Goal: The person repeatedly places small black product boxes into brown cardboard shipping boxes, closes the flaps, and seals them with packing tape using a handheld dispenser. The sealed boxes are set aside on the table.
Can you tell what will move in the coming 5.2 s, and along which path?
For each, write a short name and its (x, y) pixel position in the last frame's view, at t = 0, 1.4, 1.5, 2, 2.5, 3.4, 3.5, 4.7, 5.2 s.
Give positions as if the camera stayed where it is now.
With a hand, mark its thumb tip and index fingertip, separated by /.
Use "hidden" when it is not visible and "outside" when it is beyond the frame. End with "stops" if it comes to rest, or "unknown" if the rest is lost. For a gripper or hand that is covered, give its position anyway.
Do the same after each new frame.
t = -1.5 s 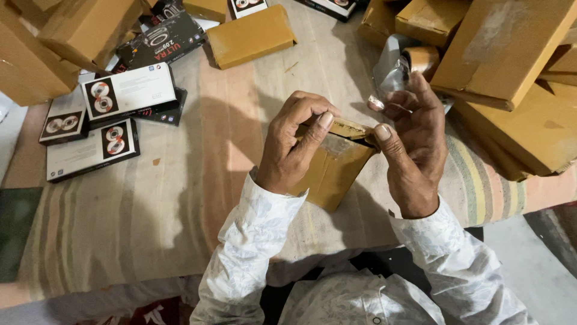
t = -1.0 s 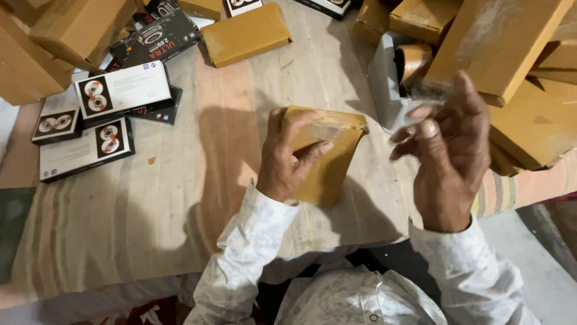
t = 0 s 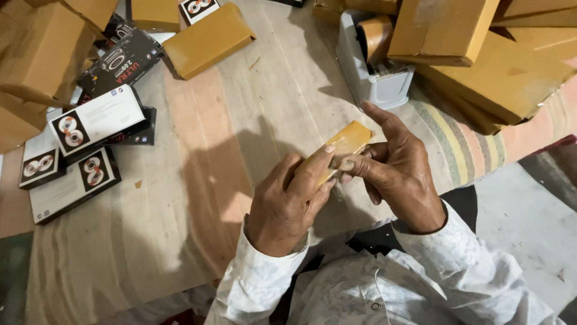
small brown cardboard shipping box: (343, 152) (291, 193) (291, 194) (290, 166) (292, 174) outside outside hidden hidden
small brown cardboard shipping box: (208, 41) (208, 41) (208, 41) (208, 41) (208, 41) (208, 41) (208, 41) (195, 27) (228, 98)
left hand: (329, 188)/(326, 146) (305, 161)/(273, 149) (298, 163)/(269, 159) (264, 189)/(272, 172) (284, 162)/(267, 158) (268, 175)/(266, 169) (270, 177)/(268, 171) (222, 66)/(191, 8) (250, 147)/(226, 96)
right hand: (342, 160)/(368, 105) (296, 210)/(288, 180) (296, 212)/(294, 186) (322, 201)/(314, 174) (290, 159)/(306, 144) outside outside (256, 114)/(256, 116) (256, 100)/(262, 84)

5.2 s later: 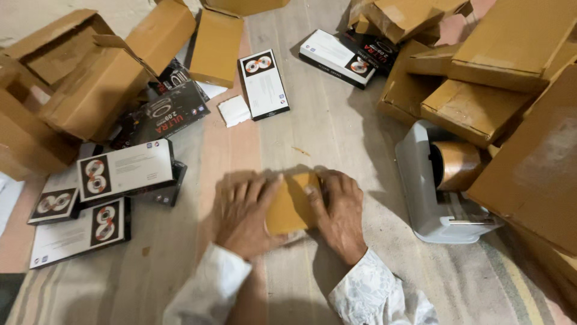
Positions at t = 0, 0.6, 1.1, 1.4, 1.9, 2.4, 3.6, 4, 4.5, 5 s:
small brown cardboard shipping box: (287, 204) (280, 245) (286, 240) (276, 318) outside outside outside outside outside outside
black and white smartwatch box: (263, 84) (265, 91) (310, 150) (297, 210) (318, 228) (318, 228) (318, 228) (318, 228) (309, 212) (309, 257)
left hand: (292, 235)/(277, 175) (286, 122)/(258, 103) (299, 193)/(305, 155) (280, 250)/(281, 213) outside/(279, 285) (277, 270)/(262, 255) outside outside outside outside
right hand: (312, 190)/(321, 170) (306, 210)/(311, 199) (323, 204)/(319, 199) (324, 240)/(321, 226) outside/(345, 276) (382, 285)/(402, 299) outside outside (319, 207)/(353, 172) (353, 299)/(369, 232)

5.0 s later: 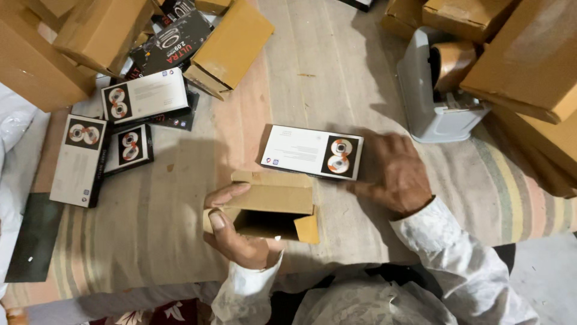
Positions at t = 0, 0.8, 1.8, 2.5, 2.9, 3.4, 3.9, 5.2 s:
small brown cardboard shipping box: (269, 215) (367, 208) (382, 217) (384, 184) (390, 181) (391, 189) (389, 188) (331, 157)
black and white smartwatch box: (312, 152) (554, 156) (516, 196) (388, 175) (397, 165) hidden hidden hidden
left hand: (215, 215)/(242, 188) (350, 182)/(348, 164) (383, 187)/(376, 163) (335, 179)/(342, 129) (355, 151)/(355, 131) (363, 174)/(379, 157) (371, 166)/(378, 158) (367, 186)/(384, 134)
right hand: (349, 190)/(366, 133) outside outside (408, 189)/(437, 154) (436, 154)/(433, 149) (441, 164)/(432, 146) (426, 162)/(412, 153) (544, 122)/outside

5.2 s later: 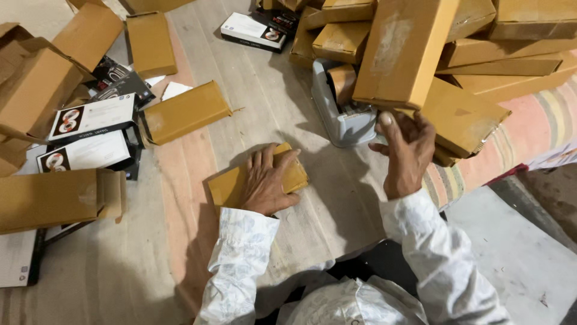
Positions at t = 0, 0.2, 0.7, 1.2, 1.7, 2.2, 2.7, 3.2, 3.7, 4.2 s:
small brown cardboard shipping box: (256, 179) (256, 180) (253, 180) (251, 180) (268, 172) stops
large taped brown cardboard box: (403, 47) (401, 39) (454, 6) outside hidden hidden hidden hidden hidden hidden
strip of clear tape: hidden hidden hidden hidden hidden (346, 92) (348, 124) (352, 134) (360, 140) (355, 148)
left hand: (293, 197)/(294, 150) (293, 196)/(293, 150) (291, 199)/(290, 152) (290, 198)/(290, 153) (326, 182)/(333, 145) (326, 170)/(341, 135) (327, 173)/(332, 146) (326, 168)/(323, 155) (363, 129)/(341, 141) (350, 139)/(339, 144)
right hand: (387, 117)/(414, 110) (396, 88)/(406, 100) (486, 54)/(456, 57) outside/(480, 19) (337, 100)/(358, 109) (353, 100)/(360, 110) (355, 131)/(361, 131) (358, 135)/(363, 134) (363, 140)/(361, 144) (357, 147)/(356, 152)

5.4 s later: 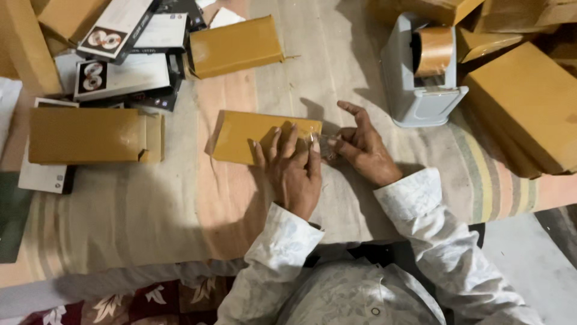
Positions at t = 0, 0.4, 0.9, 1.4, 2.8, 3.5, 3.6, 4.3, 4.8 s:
small brown cardboard shipping box: (267, 140) (266, 139) (268, 140) (269, 140) (320, 153) (339, 149) (355, 163) (334, 161) (330, 158)
strip of clear tape: (319, 141) (312, 142) (316, 141) (316, 141) (320, 153) hidden hidden hidden hidden
left hand: (315, 146)/(310, 141) (312, 151)/(286, 127) (306, 151)/(294, 120) (306, 130)/(303, 118) (352, 166)/(289, 145) (372, 159)/(366, 129) (365, 148)/(357, 125) (364, 136)/(327, 112) (272, 142)/(279, 143)
right hand: (333, 142)/(339, 104) (328, 149)/(335, 111) (326, 144)/(336, 117) (326, 141)/(337, 117) (329, 173)/(333, 122) (362, 163)/(387, 126) (357, 159)/(379, 125) (329, 186)/(336, 152) (363, 143)/(389, 111)

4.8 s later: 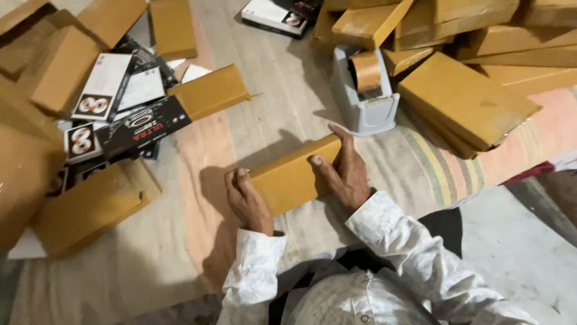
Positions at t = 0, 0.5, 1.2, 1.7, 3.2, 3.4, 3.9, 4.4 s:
small brown cardboard shipping box: (293, 176) (292, 170) (292, 166) (288, 165) (289, 164) (288, 164) (284, 164) (300, 161)
left hand: (240, 172)/(248, 172) (275, 169)/(249, 156) (282, 147)/(274, 147) (279, 150)/(272, 150) (274, 152)/(271, 148) (283, 152)/(270, 145) (288, 198)/(271, 171) (260, 215)/(235, 192)
right hand: (315, 158)/(331, 128) (318, 149)/(330, 127) (285, 147)/(300, 138) (286, 145)/(298, 140) (296, 143)/(297, 134) (287, 146)/(298, 137) (307, 200)/(300, 150) (316, 199)/(314, 143)

